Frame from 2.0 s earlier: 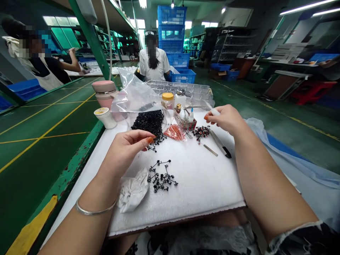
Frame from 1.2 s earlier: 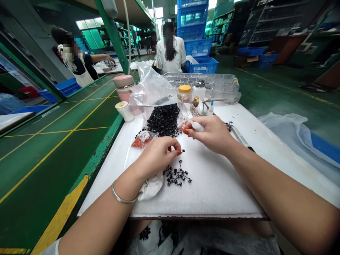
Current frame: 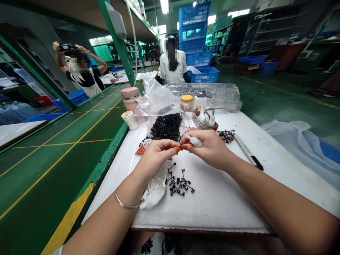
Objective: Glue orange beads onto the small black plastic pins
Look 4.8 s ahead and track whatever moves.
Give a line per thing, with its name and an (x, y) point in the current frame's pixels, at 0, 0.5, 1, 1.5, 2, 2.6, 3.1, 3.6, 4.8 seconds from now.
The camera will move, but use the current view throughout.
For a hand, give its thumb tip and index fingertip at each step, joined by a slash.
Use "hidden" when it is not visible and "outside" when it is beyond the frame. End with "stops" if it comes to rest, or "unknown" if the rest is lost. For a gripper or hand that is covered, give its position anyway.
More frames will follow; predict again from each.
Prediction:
white glue bottle with long nozzle: (195, 142) (212, 126) (200, 137) (209, 126) (202, 128) (216, 118) (212, 122) stops
small black plastic pin: (180, 147) (168, 137) (169, 138) (175, 143) (174, 140) (177, 142) stops
left hand: (182, 149)/(183, 150) (169, 137)/(169, 138) (172, 140)/(171, 140) (176, 144)/(176, 145) (175, 143)/(175, 143) (178, 144)/(177, 147) (179, 146)/(178, 149) stops
right hand: (182, 145)/(183, 149) (208, 132)/(203, 133) (194, 142)/(188, 132) (192, 127)/(197, 131) (192, 129)/(187, 120) (210, 118)/(213, 120) (208, 119)/(208, 126) stops

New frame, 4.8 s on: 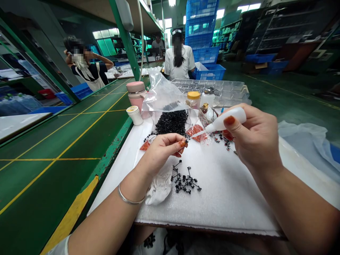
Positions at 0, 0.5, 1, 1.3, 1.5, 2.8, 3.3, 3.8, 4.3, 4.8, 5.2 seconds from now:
white glue bottle with long nozzle: (226, 120) (227, 118) (244, 113) (218, 133) (213, 136) (212, 134) (210, 136) (209, 137) (208, 136) (209, 136) (214, 136)
small black plastic pin: (186, 141) (186, 141) (182, 138) (179, 136) (179, 136) (192, 145) (191, 145) (191, 145) (190, 143) stops
left hand: (189, 144)/(188, 146) (188, 143)/(187, 146) (185, 141)/(183, 142) (183, 138)/(181, 139) (183, 138)/(181, 140) (192, 148)/(192, 152) (191, 147)/(192, 152) (190, 147)/(191, 150) (188, 146)/(190, 149) (188, 144)/(189, 149) (189, 143)/(189, 148)
right hand: (223, 116)/(222, 125) (227, 114)/(224, 122) (222, 125)/(229, 114) (213, 138)/(211, 140) (211, 142)/(210, 142) (195, 142)/(197, 144) (192, 143)/(196, 146) (193, 142)/(197, 147) (193, 141)/(196, 145) (192, 138)/(195, 144) (194, 137)/(192, 139)

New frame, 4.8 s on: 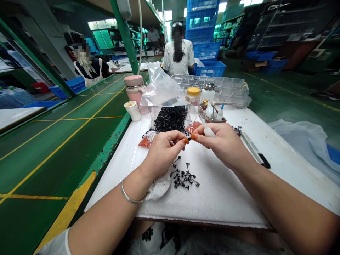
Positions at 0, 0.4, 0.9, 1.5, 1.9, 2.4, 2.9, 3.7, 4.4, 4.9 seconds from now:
white glue bottle with long nozzle: (209, 132) (214, 132) (212, 135) (211, 136) (211, 137) (213, 135) (210, 137) (233, 112) (256, 120) (252, 121)
thin metal pick tool: hidden hidden hidden hidden hidden hidden hidden (219, 103) (208, 123) (206, 124)
right hand: (192, 134)/(194, 140) (194, 133)/(192, 135) (192, 137)/(189, 137) (193, 137)/(191, 139) (193, 137)/(189, 139) (194, 136)/(191, 136) (190, 138)/(188, 137) (220, 112)/(219, 104) (230, 109)/(224, 113) (227, 111)/(222, 115)

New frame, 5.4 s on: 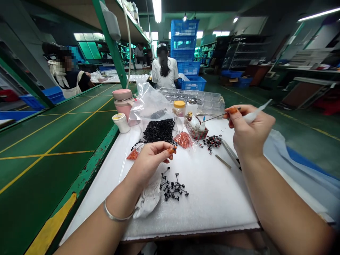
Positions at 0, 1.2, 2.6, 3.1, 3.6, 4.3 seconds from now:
white glue bottle with long nozzle: (250, 118) (201, 148) (197, 149) (195, 148) (194, 146) (192, 153)
thin metal pick tool: (215, 118) (198, 116) stops
right hand: (231, 108)/(227, 111) (179, 152)/(177, 151) (178, 149)/(176, 150) (177, 148)/(175, 150) (175, 148)/(174, 148) (178, 148)/(176, 152)

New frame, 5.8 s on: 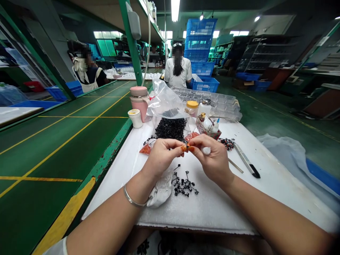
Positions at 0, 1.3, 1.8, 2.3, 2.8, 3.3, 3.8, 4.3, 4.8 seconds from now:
white glue bottle with long nozzle: (206, 150) (209, 150) (208, 152) (207, 148) (202, 145) (210, 144) (206, 149) (206, 145) (214, 135)
left hand: (191, 148)/(189, 152) (191, 150)/(189, 153) (192, 151)/(189, 155) (190, 147)/(189, 147) (187, 142)/(186, 141) (187, 144)/(190, 142) (189, 146)/(187, 139) (189, 147)/(191, 146) (187, 144)/(187, 146)
right hand: (188, 146)/(188, 148) (188, 148)/(190, 150) (189, 149)/(191, 151) (188, 146)/(188, 145) (184, 147)/(184, 147) (192, 142)/(190, 139) (189, 148)/(185, 147) (188, 145)/(189, 150) (203, 132)/(200, 140)

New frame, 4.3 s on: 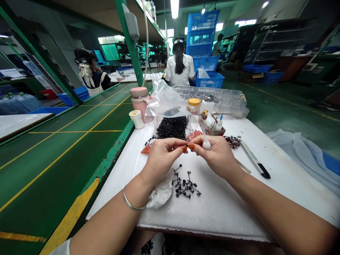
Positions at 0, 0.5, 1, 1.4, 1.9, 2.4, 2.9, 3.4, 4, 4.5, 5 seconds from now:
white glue bottle with long nozzle: (207, 145) (214, 134) (220, 126) (228, 125) (225, 130) (224, 131) (224, 131) (225, 131) (224, 131) (226, 131) (231, 122)
small black plastic pin: (188, 147) (186, 144) (180, 141) stops
left hand: (188, 147)/(191, 145) (186, 144)/(186, 146) (183, 141)/(182, 143) stops
right hand: (188, 144)/(189, 150) (202, 131)/(200, 139) (217, 123)/(221, 117) (222, 127)/(223, 122) (220, 130)/(218, 128) (218, 130)/(218, 128) (218, 130)/(218, 128) (218, 131)/(219, 128) (218, 131)/(218, 129) (220, 130)/(219, 127) (232, 117)/(227, 119)

